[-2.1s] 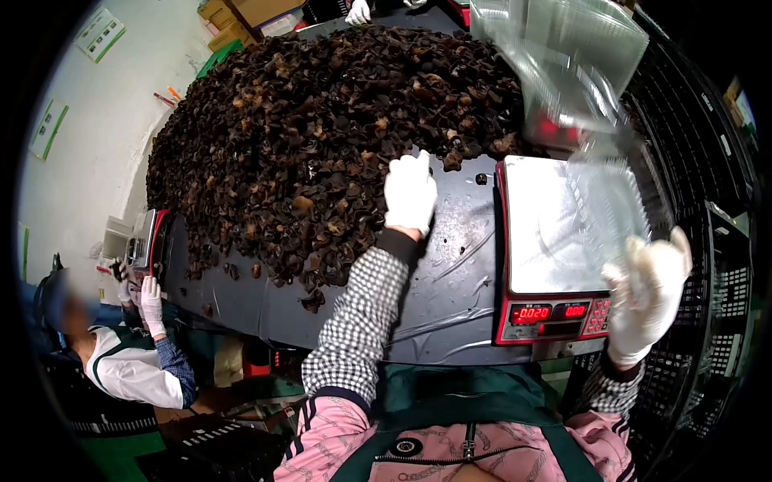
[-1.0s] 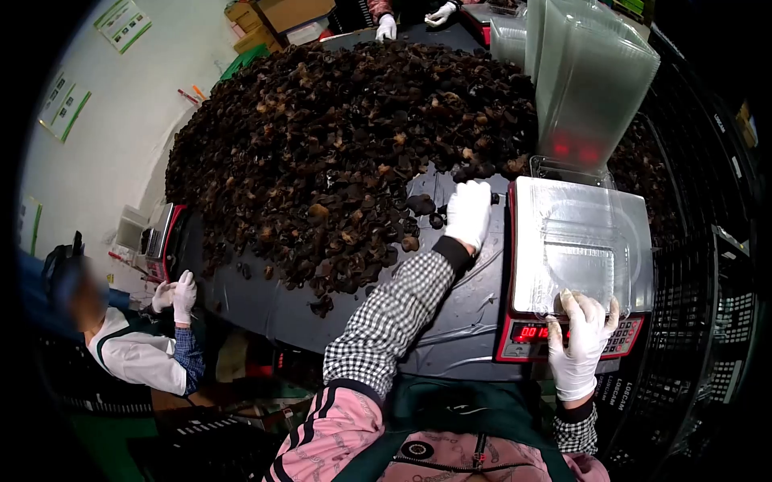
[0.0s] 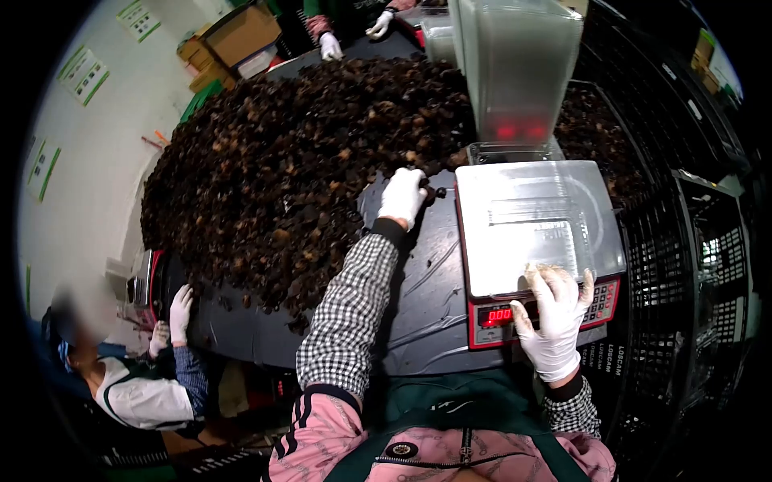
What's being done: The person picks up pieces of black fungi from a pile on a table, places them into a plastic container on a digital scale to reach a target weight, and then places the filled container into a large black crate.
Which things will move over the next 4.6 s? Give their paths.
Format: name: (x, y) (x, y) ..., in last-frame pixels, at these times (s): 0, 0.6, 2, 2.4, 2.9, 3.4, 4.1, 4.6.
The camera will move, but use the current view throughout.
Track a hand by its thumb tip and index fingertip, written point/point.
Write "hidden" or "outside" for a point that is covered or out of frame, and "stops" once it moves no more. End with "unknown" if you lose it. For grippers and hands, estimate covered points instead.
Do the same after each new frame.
handful of black fungi: (423, 188) (549, 245) (526, 250) (526, 250) (526, 250) hidden hidden hidden
left hand: (422, 191)/(420, 179) (538, 266)/(561, 226) (402, 290)/(398, 256) (380, 282)/(384, 256) (421, 249)/(433, 232) (382, 230)/(365, 212) (380, 301)/(389, 285) (391, 277)/(391, 263)
right hand: (519, 306)/(534, 268) (528, 302)/(530, 285) (427, 335)/(414, 345) (470, 335)/(456, 342) (560, 249)/(564, 223) (581, 278)/(591, 244) (435, 358)/(419, 347) (435, 355)/(421, 346)

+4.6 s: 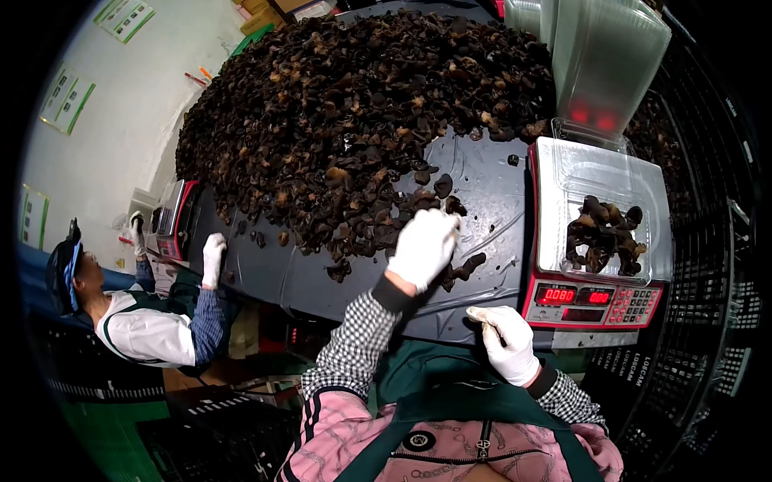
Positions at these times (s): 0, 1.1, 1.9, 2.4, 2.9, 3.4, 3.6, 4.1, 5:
handful of black fungi: hidden (475, 276) (479, 327) (474, 322) (658, 266) hidden hidden hidden hidden
left hand: (452, 236)/(455, 222) (476, 274)/(481, 263) (420, 223)/(431, 219) (460, 334)/(462, 306) (419, 282)/(405, 250) (478, 274)/(463, 218) (479, 256)/(472, 227) (476, 230)/(476, 214) (460, 245)/(460, 217)
right hand: (486, 326)/(478, 314) (507, 288)/(463, 292) (479, 314)/(455, 316) (481, 313)/(464, 304) (647, 260)/(671, 226) (636, 297)/(654, 267) (646, 305)/(659, 281) (642, 247)/(650, 223) (628, 293)/(628, 274)

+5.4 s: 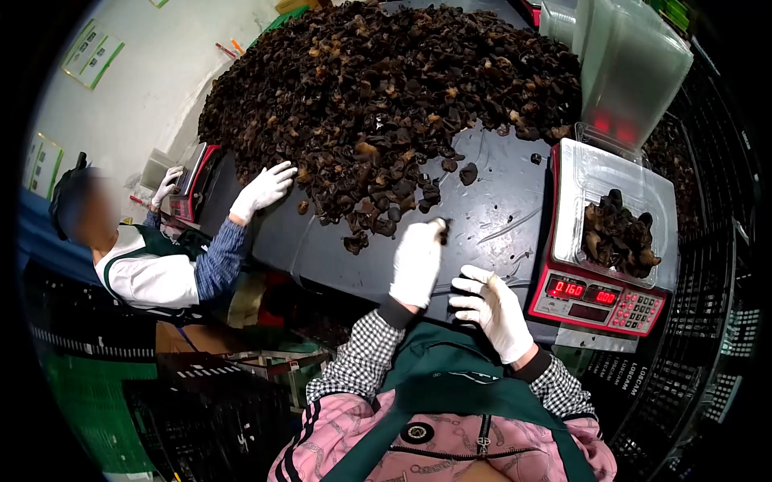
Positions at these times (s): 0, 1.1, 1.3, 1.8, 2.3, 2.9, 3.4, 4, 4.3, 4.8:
handful of black fungi: (444, 229) (490, 294) (492, 299) (490, 299) (483, 293) (482, 302) (489, 302) (472, 321) (471, 330) (488, 343)
left hand: (436, 237)/(440, 224) (463, 185)/(463, 172) (470, 172)/(466, 164) (479, 231)/(485, 220) (417, 215)/(418, 199) (396, 227)/(375, 202) (386, 255)/(396, 232) (413, 243)/(400, 215) (410, 228)/(409, 220) (478, 267)/(485, 254)
right hand: (491, 273)/(465, 271) (490, 280)/(477, 263) (493, 277)/(482, 274) (492, 281)/(477, 256) (493, 281)/(485, 273) (490, 280)/(481, 278) (497, 285)/(492, 275) (474, 307)/(463, 297) (468, 313)/(458, 308) (480, 331)/(468, 326)

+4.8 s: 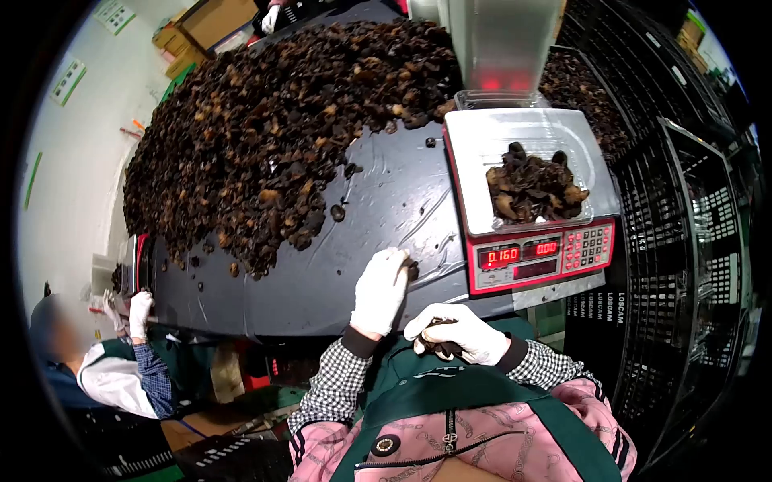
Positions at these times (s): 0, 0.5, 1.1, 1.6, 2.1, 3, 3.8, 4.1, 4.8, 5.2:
clear plastic clamshell container: (533, 187) (533, 187) (533, 187) (538, 183) (535, 184) (535, 184) (544, 187) (547, 191) (595, 198) (751, 222)
handful of black fungi: (439, 339) (571, 174) (559, 175) hidden hidden hidden hidden hidden hidden hidden
small clump of black fungi: hidden hidden hidden hidden (567, 185) (629, 249) (592, 253) (587, 252) (621, 309) (745, 301)
left hand: (405, 269)/(406, 255) (394, 233)/(398, 220) (467, 195)/(468, 160) (492, 172)/(498, 149) (328, 293)/(325, 280) (353, 183)/(359, 165) (513, 167)/(521, 129) (496, 218)/(518, 189) (539, 249)/(532, 181) (589, 260)/(587, 199)
right hand: (425, 331)/(413, 329) (555, 158)/(558, 138) (549, 181)/(553, 133) (582, 165)/(574, 135) (561, 189)/(557, 158) (649, 237)/(641, 228) (604, 215)/(586, 230) (596, 214)/(585, 228) (648, 263)/(616, 281) unknown

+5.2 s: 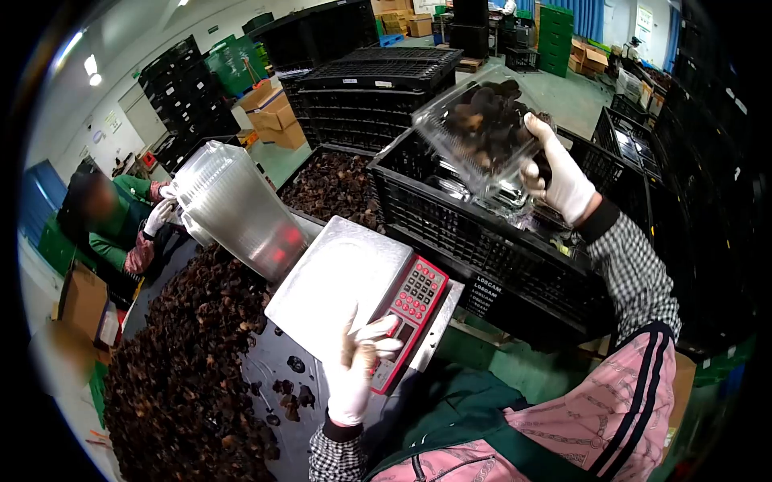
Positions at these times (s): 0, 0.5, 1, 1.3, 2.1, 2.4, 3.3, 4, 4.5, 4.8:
clear plastic clamshell container: (482, 127) (446, 183) hidden hidden hidden hidden hidden hidden hidden hidden
clear plastic clamshell container: hidden hidden hidden hidden (150, 195) (292, 314) (322, 319) stops
small clump of black fungi: (542, 169) hidden hidden hidden hidden hidden (348, 286) (335, 315) stops
handful of black fungi: (292, 392) (292, 392) (292, 392) (292, 392) (290, 394) (288, 401) (311, 389) (309, 391) (308, 384) (301, 403)
left hand: (371, 339)/(348, 303) (278, 414)/(272, 403) (273, 420)/(264, 413) (321, 386)/(276, 366) (317, 402)/(285, 390) (273, 424)/(257, 414) (331, 392)/(298, 377) (306, 397)/(271, 394) (314, 382)/(296, 377) (303, 406)/(291, 403)
right hand: (529, 115)/(522, 146) (454, 178)/(456, 198) (333, 125)/(321, 113) (228, 184)/(205, 176) (182, 173)/(181, 163) (319, 299)/(310, 298) (318, 311)/(313, 295) (379, 277)/(365, 257) stops

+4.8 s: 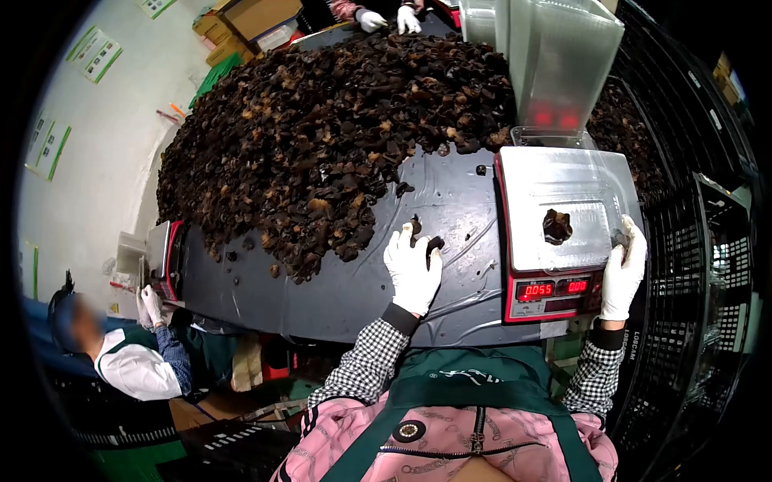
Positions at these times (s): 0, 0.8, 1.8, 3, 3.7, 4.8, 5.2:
handful of black fungi: (427, 243) (603, 219) (576, 236) stops
left hand: (433, 252)/(428, 239) (601, 241)/(603, 209) (582, 239)/(586, 221) (337, 206)/(316, 189) (430, 279)/(432, 252) (443, 285)/(438, 258) (457, 247)/(468, 230)
right hand: (621, 247)/(627, 219) (619, 256)/(628, 226) (612, 260)/(628, 238) (482, 322)/(469, 306) (459, 311)/(449, 301) (461, 315)/(453, 302) (478, 302)/(456, 301)

